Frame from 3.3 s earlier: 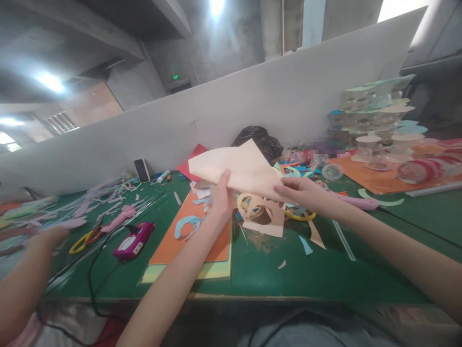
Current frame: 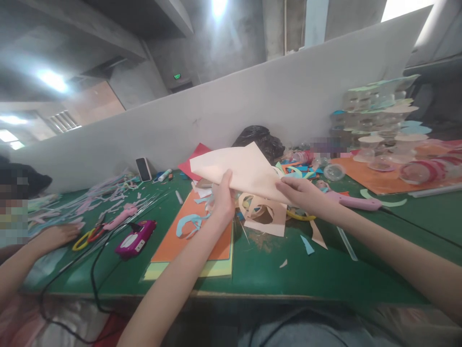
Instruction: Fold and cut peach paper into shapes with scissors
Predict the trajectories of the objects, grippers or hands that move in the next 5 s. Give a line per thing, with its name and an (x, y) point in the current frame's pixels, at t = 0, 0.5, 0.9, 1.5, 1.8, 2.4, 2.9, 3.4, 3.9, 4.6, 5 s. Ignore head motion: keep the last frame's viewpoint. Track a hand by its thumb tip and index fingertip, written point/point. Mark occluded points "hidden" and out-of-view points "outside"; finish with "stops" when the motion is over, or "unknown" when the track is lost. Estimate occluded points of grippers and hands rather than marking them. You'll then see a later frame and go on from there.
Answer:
peach paper sheet: (240, 171) (241, 170) (242, 171) (244, 164) (247, 163) (246, 162) (245, 157) (251, 160) (247, 161) (248, 174) (257, 177)
left hand: (230, 171)/(227, 167) (232, 170)/(226, 165) (231, 171)/(228, 167) (254, 176)/(255, 174) (270, 187)/(271, 192) (270, 185)/(274, 199) (220, 161)/(227, 161) (202, 163)/(211, 160) (267, 184)/(272, 200) (242, 173)/(237, 164) (252, 177)/(248, 168)
right hand: (275, 184)/(293, 192) (277, 183)/(293, 192) (277, 183)/(292, 193) (279, 181)/(293, 191) (280, 181)/(293, 191) (280, 179)/(290, 189) (283, 173)/(295, 185) (283, 176)/(295, 188) (281, 178)/(294, 189) (277, 182)/(290, 193) (281, 174)/(289, 187)

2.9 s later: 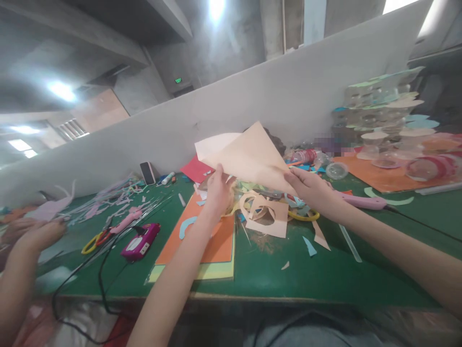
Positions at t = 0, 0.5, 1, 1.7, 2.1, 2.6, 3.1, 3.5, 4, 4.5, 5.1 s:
peach paper sheet: (247, 158) (253, 161) (249, 162) (250, 176) (259, 178) (260, 183) (260, 183) (256, 179) (256, 179) (258, 176) (262, 171)
left hand: (222, 163)/(229, 163) (205, 165)/(214, 163) (270, 184)/(275, 201) (244, 175)/(239, 165) (254, 178)/(251, 169) (247, 175)/(248, 169) (248, 176)/(248, 172) (241, 173)/(243, 170) (242, 173)/(244, 171) (252, 175)/(253, 177) (299, 207)/(303, 222)
right hand: (286, 173)/(298, 185) (286, 176)/(298, 189) (283, 179)/(297, 189) (280, 182)/(293, 193) (283, 174)/(292, 188) (281, 179)/(290, 189) (280, 179)/(291, 188) (277, 183)/(289, 193) (278, 182)/(292, 193) (284, 177)/(293, 188) (287, 173)/(296, 185)

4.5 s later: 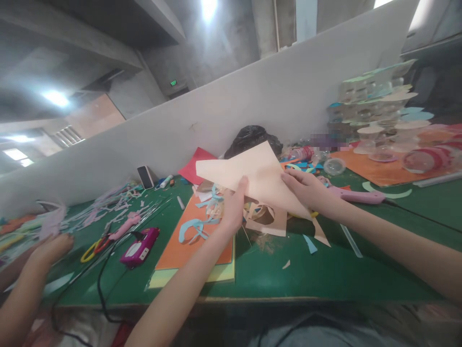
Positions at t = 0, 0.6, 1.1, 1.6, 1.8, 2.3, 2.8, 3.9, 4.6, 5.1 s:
peach paper sheet: (254, 175) (257, 170) (255, 170) (258, 170) (258, 169) (256, 170) (254, 171) (255, 171) (258, 158) (258, 160)
left hand: (247, 175)/(249, 177) (296, 205)/(301, 221) (292, 194)/(298, 216) (250, 181)/(260, 190) (256, 181)/(269, 195) (271, 186)/(278, 213) (291, 199)/(308, 226) (311, 213)/(312, 219) (317, 217)/(312, 222) (314, 217)/(313, 226)
right hand: (279, 176)/(289, 186) (282, 172)/(292, 183) (278, 174)/(289, 186) (282, 172)/(291, 184) (283, 171)/(292, 183) (282, 172)/(293, 185) (282, 174)/(290, 187) (284, 172)/(288, 185) (286, 166)/(290, 179) (284, 166)/(289, 180)

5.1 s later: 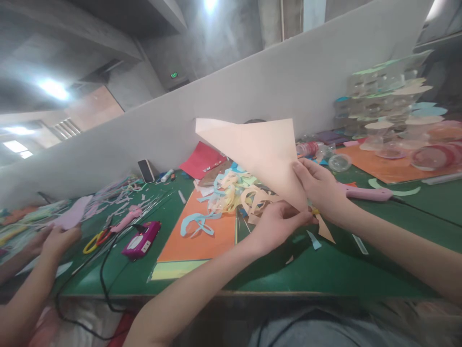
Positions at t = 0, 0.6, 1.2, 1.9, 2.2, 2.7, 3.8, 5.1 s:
peach paper sheet: (263, 154) (262, 161) (261, 162) (257, 166) (239, 178) (235, 182) (251, 168) (268, 170)
left hand: (319, 213)/(318, 222) (314, 214)/(321, 222) (309, 214)/(315, 224) (312, 214)/(314, 229) (293, 194)/(293, 213) (278, 183)/(278, 199) (243, 175)/(241, 179) (234, 174)/(231, 176)
right hand: (290, 161)/(294, 175) (291, 167)/(297, 180) (290, 168)/(296, 180) (287, 170)/(295, 181) (278, 179)/(288, 192) (274, 182)/(288, 197) (281, 173)/(302, 190) (299, 199)/(335, 209)

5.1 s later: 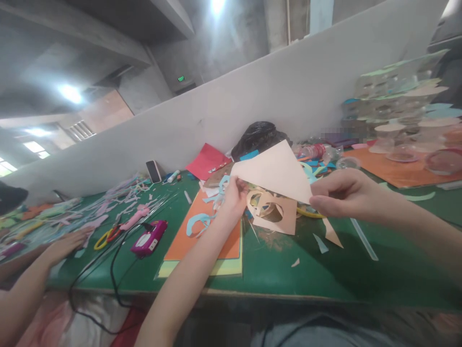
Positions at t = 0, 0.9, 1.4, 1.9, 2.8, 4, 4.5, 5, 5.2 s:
peach paper sheet: (274, 172) (296, 165) (287, 166) (269, 181) (255, 143) (250, 142) (258, 118) (247, 113) (238, 128)
yellow-handled scissors: (305, 211) (305, 211) (305, 211) (305, 211) (305, 211) (305, 211) (307, 205) (303, 195) (304, 174)
left hand: (240, 175)/(237, 177) (258, 171)/(259, 182) (266, 170)/(281, 179) (260, 169)/(259, 168) (262, 171)/(253, 159) (229, 163)/(231, 147) (237, 159)/(235, 146) (230, 159)/(227, 151) (229, 166)/(225, 157)
right hand: (307, 201)/(343, 212) (337, 156)/(344, 179) (310, 185)/(318, 201) (281, 220)/(289, 229) (301, 194)/(303, 187) (326, 177)/(318, 174) (302, 200)/(303, 197) (303, 193)/(304, 189) (297, 181)/(305, 179)

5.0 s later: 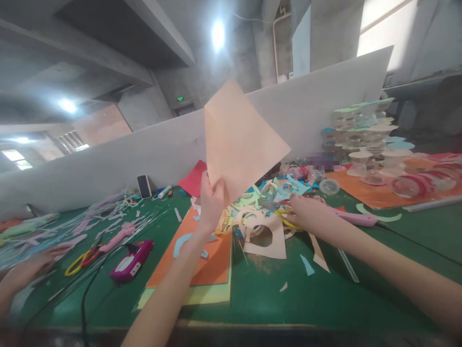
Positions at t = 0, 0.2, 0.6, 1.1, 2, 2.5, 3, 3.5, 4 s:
peach paper sheet: (238, 141) (231, 153) (218, 159) (224, 161) (234, 163) (235, 165) (237, 165) (239, 168) (241, 166)
yellow-handled scissors: (287, 218) (287, 198) (295, 193) (292, 198) stops
left hand: (223, 181)/(219, 173) (221, 186)/(218, 178) (215, 188)/(208, 178) unknown
right hand: (292, 214)/(293, 209) (285, 202)/(292, 200) (288, 196)/(292, 201) (281, 207)/(289, 210) (282, 199)/(289, 209) (282, 200)/(290, 210) unknown

